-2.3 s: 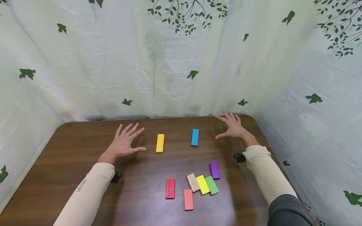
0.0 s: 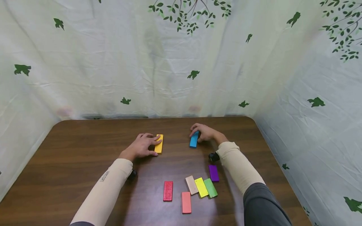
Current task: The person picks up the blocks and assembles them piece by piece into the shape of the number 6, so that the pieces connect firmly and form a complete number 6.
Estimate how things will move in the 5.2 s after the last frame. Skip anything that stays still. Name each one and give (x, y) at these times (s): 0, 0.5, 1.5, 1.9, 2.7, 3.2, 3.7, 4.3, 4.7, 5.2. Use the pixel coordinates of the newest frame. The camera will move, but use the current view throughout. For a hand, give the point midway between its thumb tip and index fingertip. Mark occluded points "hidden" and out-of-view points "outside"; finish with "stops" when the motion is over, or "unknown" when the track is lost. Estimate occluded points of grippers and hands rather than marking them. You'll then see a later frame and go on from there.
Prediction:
blue block: (194, 139) (191, 137) (180, 131) (174, 130) (169, 128) (165, 128) stops
right hand: (189, 139) (187, 136) (175, 131) (169, 130) (163, 129) (159, 128) (158, 128) (157, 128) (158, 128) (162, 127)

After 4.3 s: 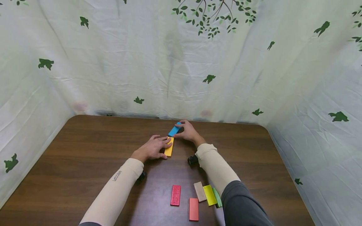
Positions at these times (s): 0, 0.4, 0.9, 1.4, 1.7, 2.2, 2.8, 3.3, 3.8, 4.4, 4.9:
purple block: (225, 183) (225, 183) (225, 183) (225, 183) (225, 183) (225, 183) (225, 183) (225, 183) (228, 181) (228, 179) (224, 175)
right hand: (169, 130) (169, 130) (174, 129) (182, 132) (188, 135) (199, 145) (210, 160) (217, 171) (218, 177) (218, 176) (216, 172)

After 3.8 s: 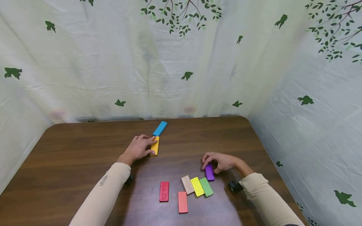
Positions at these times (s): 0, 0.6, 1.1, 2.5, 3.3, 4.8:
purple block: (209, 172) (209, 170) (205, 167) (182, 157) (169, 153) (161, 158)
right hand: (203, 171) (203, 170) (201, 166) (178, 157) (165, 154) (156, 158)

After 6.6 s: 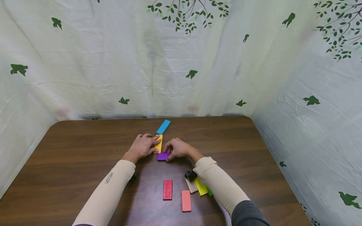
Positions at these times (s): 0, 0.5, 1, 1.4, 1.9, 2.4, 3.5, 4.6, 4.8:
green block: (210, 193) (210, 193) (210, 193) (210, 193) (210, 193) (214, 185) (213, 177) (200, 165) (198, 163)
right hand: (160, 157) (160, 157) (163, 153) (174, 157) (191, 165) (202, 179) (204, 179) (192, 165) (189, 163)

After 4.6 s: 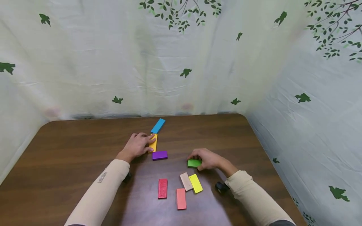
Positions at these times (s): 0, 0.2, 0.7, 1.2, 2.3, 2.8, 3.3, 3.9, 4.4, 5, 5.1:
green block: (195, 163) (192, 161) (186, 157) (180, 154) (175, 154) stops
right hand: (187, 164) (184, 162) (178, 158) (172, 155) (168, 154) (167, 154) (168, 153) (185, 171) (189, 183) stops

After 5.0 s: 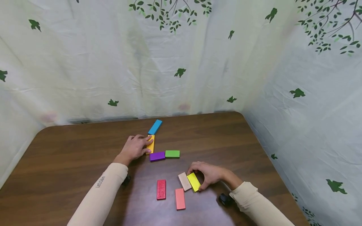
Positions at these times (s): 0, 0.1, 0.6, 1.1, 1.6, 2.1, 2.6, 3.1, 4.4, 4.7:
lemon-yellow block: (194, 182) (194, 182) (194, 178) (192, 169) (189, 162) (185, 160) stops
right hand: (187, 183) (187, 183) (187, 178) (185, 169) (182, 162) (178, 160) (178, 160) (177, 160) (174, 181) (174, 181)

